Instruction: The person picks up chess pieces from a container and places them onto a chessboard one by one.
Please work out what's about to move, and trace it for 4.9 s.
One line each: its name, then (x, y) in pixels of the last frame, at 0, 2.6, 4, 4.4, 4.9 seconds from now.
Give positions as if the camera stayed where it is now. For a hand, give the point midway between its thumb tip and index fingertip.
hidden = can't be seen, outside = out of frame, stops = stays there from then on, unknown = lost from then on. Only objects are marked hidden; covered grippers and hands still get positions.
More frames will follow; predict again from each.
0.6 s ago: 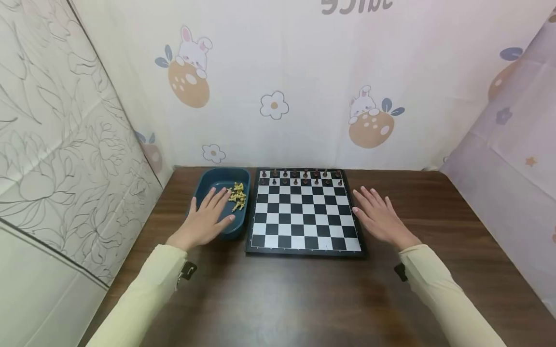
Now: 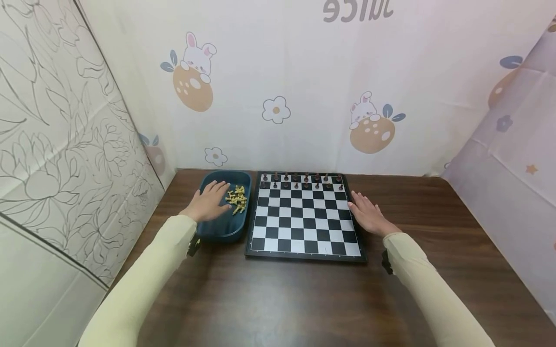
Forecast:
gold chess knight: hidden hidden (221, 205) (233, 205) (250, 207)
left hand: (237, 195) (221, 211) (230, 204) (237, 201) (258, 204)

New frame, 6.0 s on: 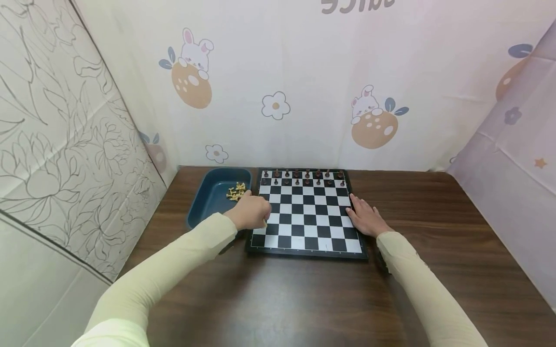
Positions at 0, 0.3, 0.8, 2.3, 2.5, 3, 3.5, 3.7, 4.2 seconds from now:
gold chess knight: (265, 224) (267, 230) (267, 240) stops
left hand: (273, 224) (276, 229) (278, 236) (243, 190) (240, 187) (241, 189) (248, 188) stops

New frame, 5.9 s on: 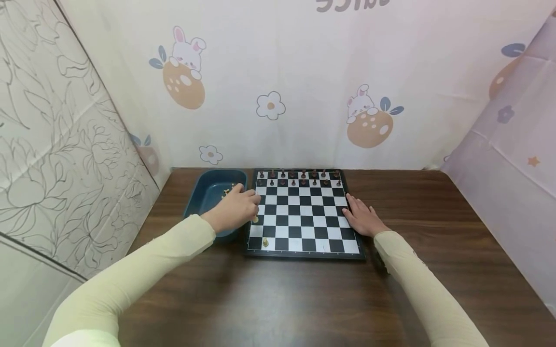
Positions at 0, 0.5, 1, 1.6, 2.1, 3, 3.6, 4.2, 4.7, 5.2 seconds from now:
gold chess rook: (255, 219) (256, 237) (257, 243) stops
left hand: (263, 219) (265, 237) (267, 242) (266, 242) (264, 237) (229, 196) (230, 185) (239, 186) stops

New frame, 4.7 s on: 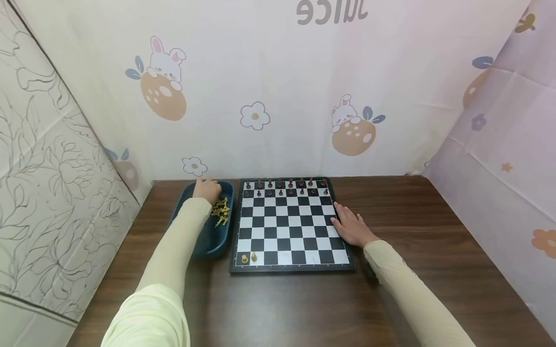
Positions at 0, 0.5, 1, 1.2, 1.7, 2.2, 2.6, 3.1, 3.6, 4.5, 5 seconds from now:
gold chess pawn: hidden hidden (234, 204) (242, 213) (246, 224) (246, 227) (246, 227) (247, 229) (247, 233) (246, 243) (246, 244)
left hand: (224, 196) (224, 193) (241, 203) (250, 211) (254, 222) (254, 225) (255, 225) (255, 225) (256, 230) (255, 239) (256, 239)

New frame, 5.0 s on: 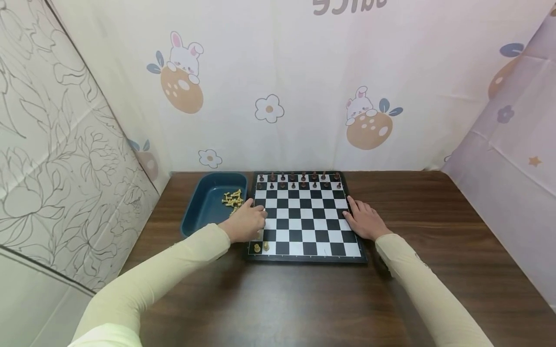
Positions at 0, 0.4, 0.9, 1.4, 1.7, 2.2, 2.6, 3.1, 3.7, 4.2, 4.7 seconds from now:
gold chess rook: hidden hidden hidden hidden hidden hidden hidden (233, 198) (231, 193) (258, 199) (290, 208)
left hand: (268, 231) (262, 216) (243, 204) (229, 200) (238, 202) (244, 204) (245, 205) (242, 205) (238, 197) (265, 200) (299, 210)

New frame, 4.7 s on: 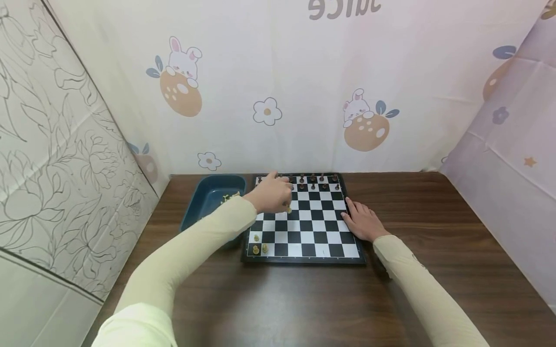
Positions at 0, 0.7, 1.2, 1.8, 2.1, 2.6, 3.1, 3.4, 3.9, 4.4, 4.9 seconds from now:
gold chess rook: (288, 209) (334, 236) (349, 248) stops
left hand: (297, 211) (346, 237) (362, 244) (357, 245) (333, 229) (269, 199) (246, 199) (245, 201) (246, 203) (245, 203) (239, 199)

